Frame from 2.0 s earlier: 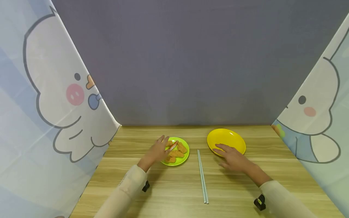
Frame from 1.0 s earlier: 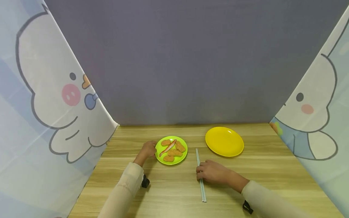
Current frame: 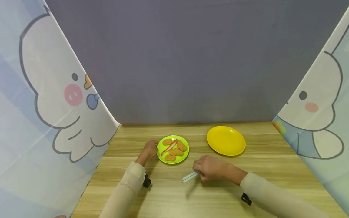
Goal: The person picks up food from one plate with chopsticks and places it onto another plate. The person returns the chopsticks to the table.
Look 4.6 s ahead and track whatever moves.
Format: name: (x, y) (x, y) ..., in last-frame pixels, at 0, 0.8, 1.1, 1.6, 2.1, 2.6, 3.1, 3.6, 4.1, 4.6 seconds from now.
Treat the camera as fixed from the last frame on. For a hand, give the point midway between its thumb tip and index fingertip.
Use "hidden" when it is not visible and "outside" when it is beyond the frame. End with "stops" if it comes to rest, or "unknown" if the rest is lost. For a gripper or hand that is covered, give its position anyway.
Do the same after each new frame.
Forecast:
pair of pale blue chopsticks: (197, 173) (205, 154) (209, 156) (211, 158) (211, 156) (211, 154) (209, 141) (198, 142) (193, 141) (192, 140)
right hand: (199, 176) (206, 158) (209, 157) (210, 157) (209, 159) (209, 158) (202, 142) (192, 140) (189, 137) (188, 136)

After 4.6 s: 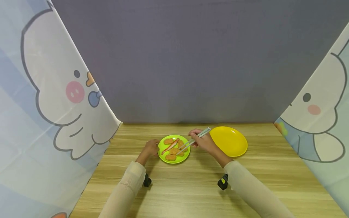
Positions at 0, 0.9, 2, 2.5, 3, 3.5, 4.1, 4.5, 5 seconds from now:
pair of pale blue chopsticks: (194, 140) (192, 140) (193, 140) (191, 141) (191, 141) (195, 140) (208, 137) (222, 135) (232, 135)
long golden chicken piece: (177, 152) (176, 151) (174, 151) (173, 150) (173, 150) (174, 147) (184, 142) (195, 138) (207, 137)
right hand: (189, 136) (189, 137) (190, 137) (188, 140) (188, 139) (194, 137) (209, 133) (224, 130) (235, 132)

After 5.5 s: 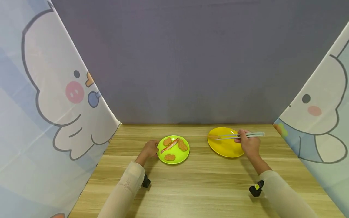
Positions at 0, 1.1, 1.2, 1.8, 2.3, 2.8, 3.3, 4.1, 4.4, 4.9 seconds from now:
pair of pale blue chopsticks: (240, 136) (241, 137) (241, 136) (216, 138) (199, 142) (192, 145) stops
right hand: (242, 132) (242, 133) (240, 132) (216, 133) (199, 138) (191, 142) stops

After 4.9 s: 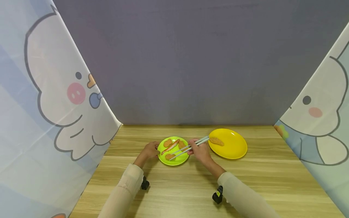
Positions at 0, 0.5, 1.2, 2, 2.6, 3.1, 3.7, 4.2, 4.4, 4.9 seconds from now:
pair of pale blue chopsticks: (190, 147) (192, 145) (207, 140) (227, 137) (238, 140) (241, 143) (242, 144) (236, 138) (230, 137) (213, 139)
small golden chicken nugget: (170, 157) (172, 154) (184, 146) (202, 141) (214, 143) (216, 146) stops
right hand: (189, 144) (191, 142) (207, 136) (230, 132) (241, 136) (244, 139) (244, 140) (237, 134) (232, 133) (214, 134)

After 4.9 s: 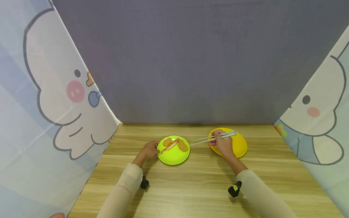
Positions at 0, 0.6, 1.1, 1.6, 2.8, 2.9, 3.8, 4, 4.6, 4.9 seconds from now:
pair of pale blue chopsticks: (214, 138) (204, 141) (200, 142) (199, 143) (203, 141) (204, 140) (215, 135) (219, 135) (229, 133) (233, 133)
golden fried chicken wing: (183, 146) (183, 146) (183, 146) (182, 146) (183, 143) (183, 142) (193, 135) (197, 135) (205, 131) (210, 131)
right hand: (215, 134) (205, 136) (200, 138) (198, 139) (202, 137) (203, 136) (217, 131) (221, 130) (232, 129) (237, 128)

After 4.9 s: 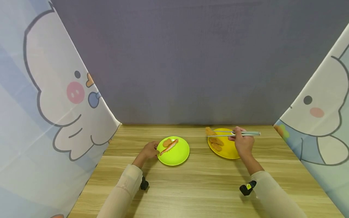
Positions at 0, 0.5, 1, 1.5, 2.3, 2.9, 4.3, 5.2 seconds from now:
pair of pale blue chopsticks: (234, 134) (241, 135) (243, 137) (242, 138) (244, 137) (240, 133) (204, 134) (190, 136)
golden fried chicken wing: (210, 132) (219, 133) (221, 135) stops
right hand: (238, 129) (245, 130) (247, 132) (246, 134) (247, 133) (240, 129) (204, 129) (190, 131)

